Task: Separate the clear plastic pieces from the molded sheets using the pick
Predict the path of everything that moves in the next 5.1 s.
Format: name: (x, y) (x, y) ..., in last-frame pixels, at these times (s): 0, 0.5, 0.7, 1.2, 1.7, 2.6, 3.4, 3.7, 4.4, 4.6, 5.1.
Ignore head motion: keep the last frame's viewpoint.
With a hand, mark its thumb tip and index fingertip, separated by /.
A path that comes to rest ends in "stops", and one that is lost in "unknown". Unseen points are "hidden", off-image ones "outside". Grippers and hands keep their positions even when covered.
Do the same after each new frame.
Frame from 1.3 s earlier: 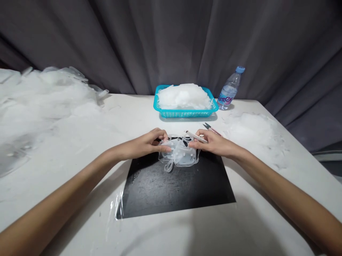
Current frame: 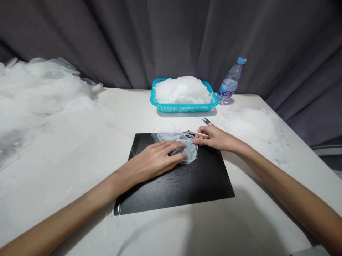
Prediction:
white pick tool: (198, 134) (200, 137) (201, 130) (203, 129) (215, 147) (212, 159) (213, 157) (210, 168) (210, 167) (237, 116) (212, 164)
clear molded plastic sheet: (181, 147) (184, 147) (183, 144) (181, 143) (180, 142) (179, 142) (181, 142) (179, 143) (175, 141) (189, 129) (180, 144)
left hand: (179, 161)/(186, 157) (183, 194)/(193, 164) (184, 190)/(192, 157) (185, 184)/(191, 156) (183, 184)/(192, 156) (185, 182)/(190, 159) (184, 181)/(191, 157) (181, 167)/(188, 159) (184, 153)/(182, 161) (176, 151)/(177, 160) (182, 141)/(181, 148)
right hand: (191, 142)/(199, 140) (205, 143)/(211, 143) (195, 135)/(202, 136) (198, 128)/(204, 131) (193, 152)/(194, 153) (194, 158)/(189, 161) (196, 158)/(195, 160) (190, 157)/(186, 152) (191, 149)/(185, 149) (216, 111)/(214, 116) (187, 162)/(178, 162)

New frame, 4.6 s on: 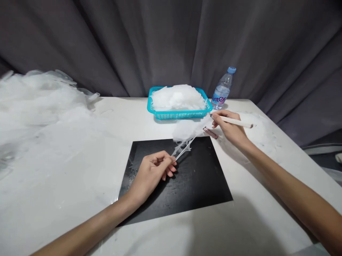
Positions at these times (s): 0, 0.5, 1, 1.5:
white pick tool: (231, 121) (210, 168) (201, 161) (208, 151)
clear molded plastic sheet: (187, 135) (179, 151) (181, 161) (183, 160)
left hand: (175, 157)/(176, 166) (180, 147)/(179, 154) (185, 160)/(181, 156) (188, 157)/(188, 159)
right hand: (212, 117)/(210, 122) (186, 168)/(177, 168) (185, 151)/(186, 154) (189, 149)/(191, 147)

